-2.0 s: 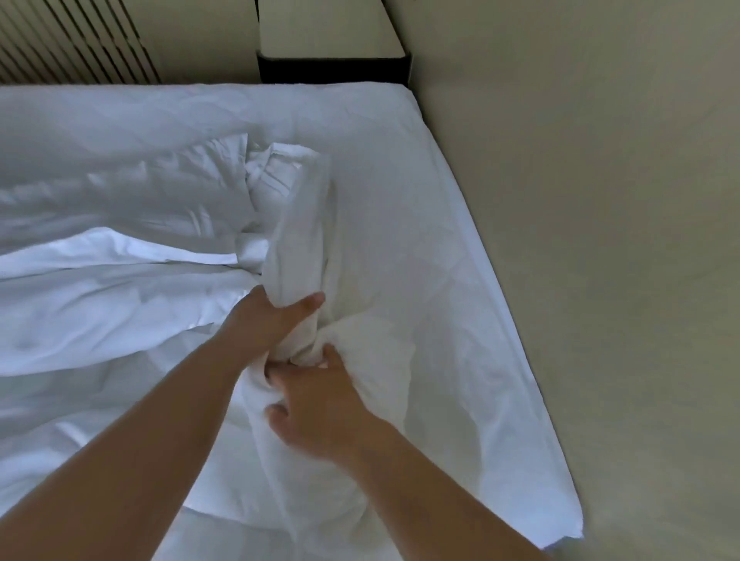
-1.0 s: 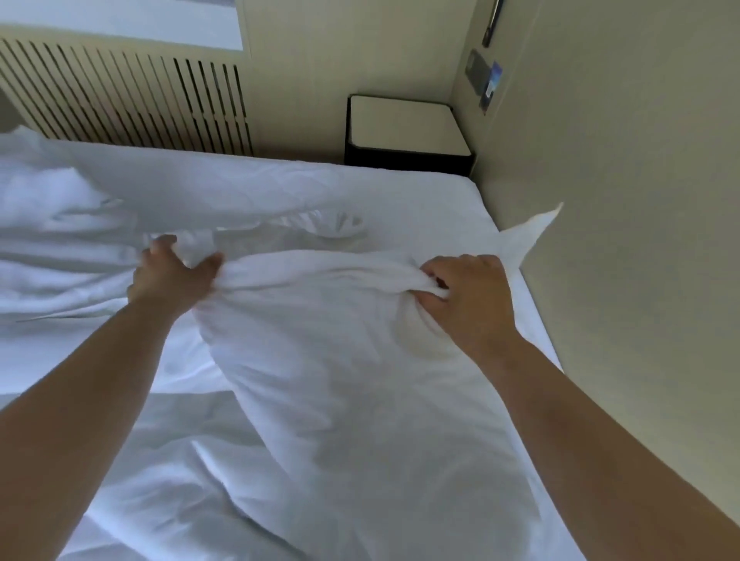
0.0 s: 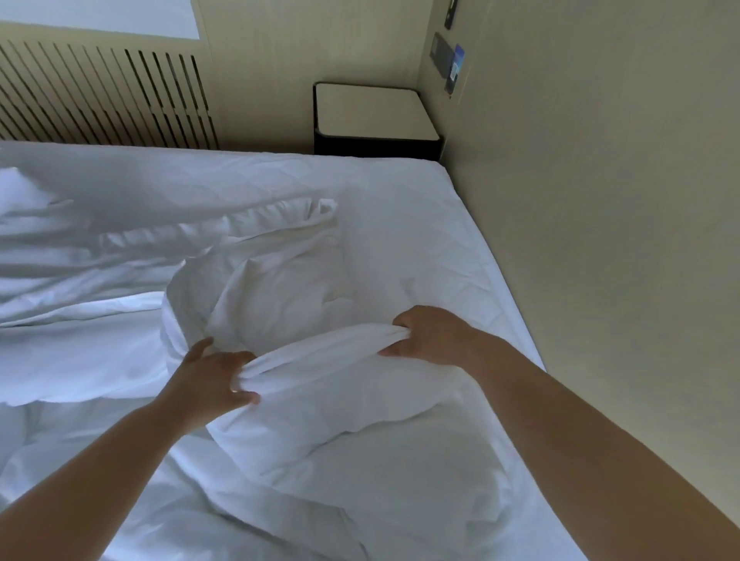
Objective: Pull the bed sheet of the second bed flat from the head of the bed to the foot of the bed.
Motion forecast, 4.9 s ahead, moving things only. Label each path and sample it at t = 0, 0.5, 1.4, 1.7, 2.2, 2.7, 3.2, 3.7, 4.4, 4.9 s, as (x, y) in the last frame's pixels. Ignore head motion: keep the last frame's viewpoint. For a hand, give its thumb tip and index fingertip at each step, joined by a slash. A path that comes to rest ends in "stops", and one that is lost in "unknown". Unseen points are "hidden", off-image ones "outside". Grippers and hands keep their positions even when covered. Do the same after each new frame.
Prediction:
white quilt: (266, 393) (461, 398) (413, 432) (352, 435) (322, 452) (268, 500) (82, 481) outside outside outside
left hand: (273, 381)/(269, 340) (560, 235)/(541, 238) outside outside/(371, 550) outside outside outside outside outside outside
right hand: (373, 347)/(397, 350) (691, 427)/(664, 452) (513, 557)/(514, 524) (513, 471)/(526, 461) outside outside outside outside outside outside

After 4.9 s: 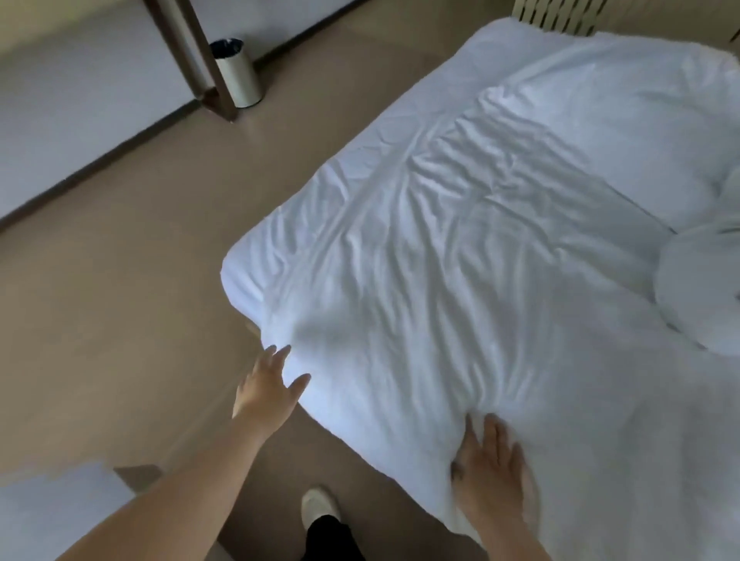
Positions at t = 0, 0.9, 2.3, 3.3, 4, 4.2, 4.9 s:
white quilt: (520, 278) (434, 216) (434, 168) (364, 141) (470, 110) (518, 118) (526, 33)
left hand: (306, 367)/(287, 337) (288, 260)/(290, 260) (324, 167)/(364, 182) (274, 162)/(277, 157) (400, 102)/(428, 100) (425, 90)/(469, 87) (452, 39)/(453, 43)
right hand: (444, 516)/(464, 437) (353, 308)/(379, 325) (254, 209)/(304, 233) (137, 244)/(167, 244) (371, 102)/(394, 124) (404, 116)/(437, 138) (414, 76)/(421, 89)

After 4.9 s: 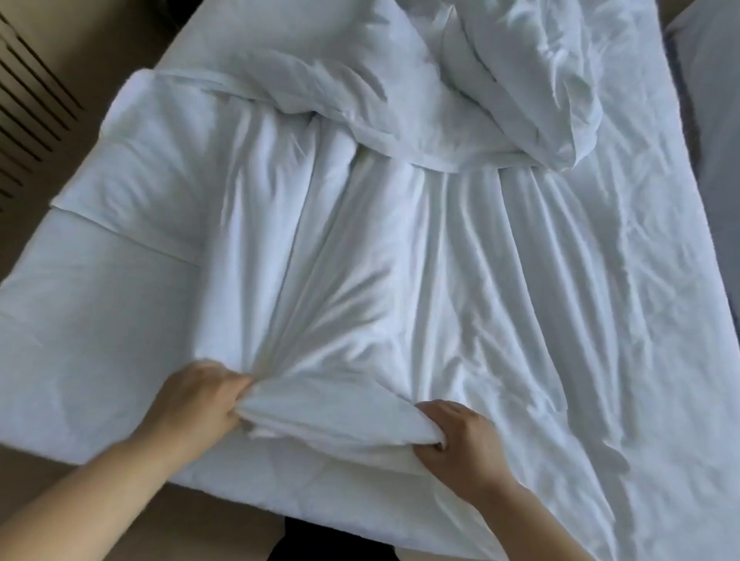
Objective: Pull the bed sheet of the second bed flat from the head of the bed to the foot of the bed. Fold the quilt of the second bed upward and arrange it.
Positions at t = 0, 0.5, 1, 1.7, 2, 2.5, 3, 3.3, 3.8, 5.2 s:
white quilt: (439, 231) (431, 238) (376, 229) (305, 238) (295, 230) (326, 267) (288, 285) (327, 294) (405, 279) (405, 279)
left hand: (230, 424)/(233, 418) (263, 524)/(290, 442) (96, 261)/(94, 203) outside outside outside outside outside (19, 226)/(45, 164) (162, 51)/(226, 55)
right hand: (423, 443)/(406, 425) (348, 430)/(346, 391) (182, 345)/(235, 309) (144, 356)/(156, 338) (106, 381)/(140, 342) outside/(10, 321) outside outside outside/(33, 297) (202, 112)/(238, 136)

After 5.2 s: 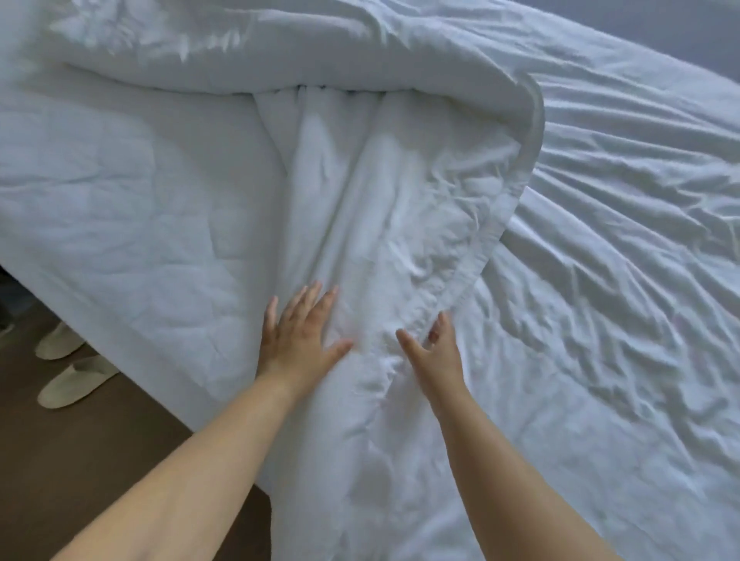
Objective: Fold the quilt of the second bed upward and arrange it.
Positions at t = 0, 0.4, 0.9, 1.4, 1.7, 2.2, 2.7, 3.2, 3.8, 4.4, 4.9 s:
white quilt: (509, 231) (499, 234) (433, 185) (439, 211) (361, 204) (365, 189) (262, 110) (213, 112) (177, 92) (137, 27) (217, 49)
left hand: (354, 339)/(329, 274) (334, 327)/(337, 293) (191, 149)/(188, 120) (189, 175)/(192, 182) (24, 243)/(40, 241) (90, 224)/(96, 193) outside outside outside outside (34, 18)/(41, 0)
right hand: (395, 334)/(425, 308) (377, 279)/(408, 264) (147, 276)/(135, 261) (212, 277)/(275, 267) (187, 166)/(240, 179) (277, 189)/(302, 184) outside outside outside/(35, 157) outside (69, 103)/(111, 78)

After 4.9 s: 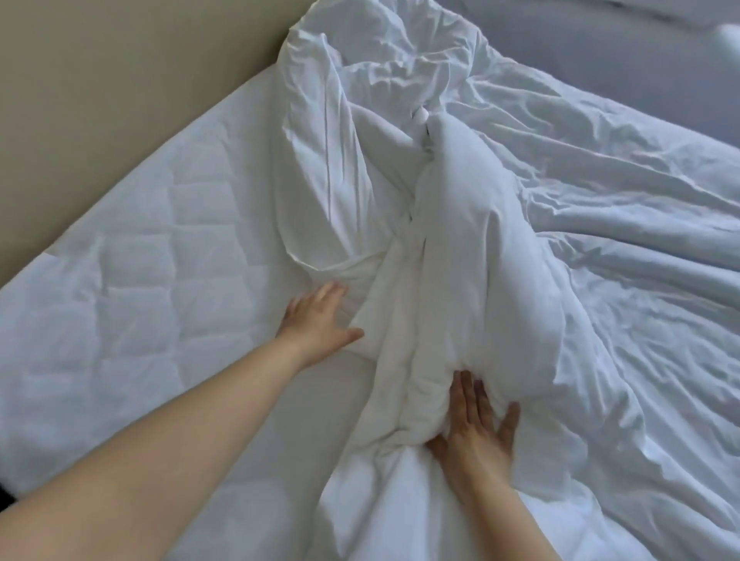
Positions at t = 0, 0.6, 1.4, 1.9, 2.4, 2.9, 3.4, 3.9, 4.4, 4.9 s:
white quilt: (532, 289) (531, 291) (420, 298) (388, 276) (403, 302) (277, 447) (221, 394) (270, 322) (179, 276) (171, 307)
left hand: (362, 323)/(344, 276) (380, 306)/(364, 259) (54, 307)/(27, 320) (234, 328)/(232, 249) (229, 360)/(237, 373) outside outside (120, 349)/(82, 330) outside outside
right hand: (419, 447)/(450, 381) (432, 437)/(463, 389) (374, 434)/(393, 367) (343, 455)/(360, 399) (409, 470)/(395, 405) outside/(287, 514) outside/(300, 520) (256, 434)/(297, 418) (169, 422)/(209, 357) (173, 429)/(200, 364)

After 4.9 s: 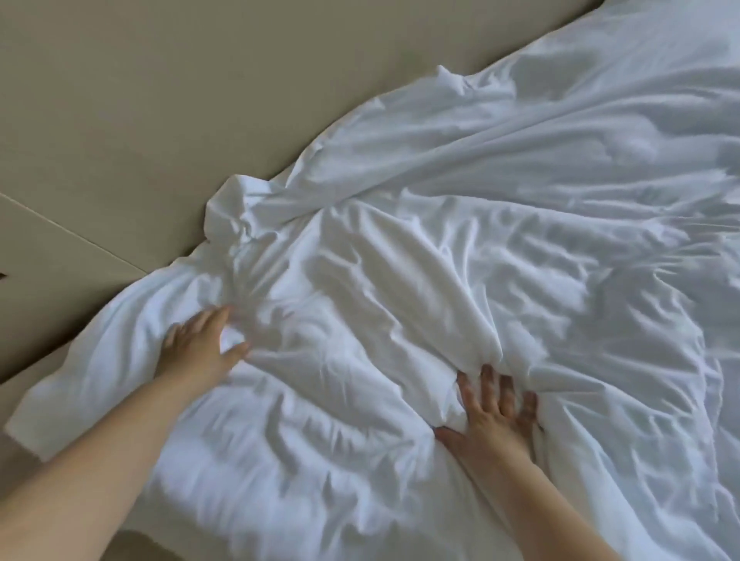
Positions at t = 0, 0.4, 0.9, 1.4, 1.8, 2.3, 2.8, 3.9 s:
white quilt: (462, 301) (466, 374) (656, 494) outside outside (711, 269) outside outside
left hand: (249, 333)/(229, 296) (170, 463)/(91, 472) (106, 449)/(76, 404) unknown
right hand: (432, 417)/(459, 361) (453, 481)/(472, 418) outside outside outside outside outside outside

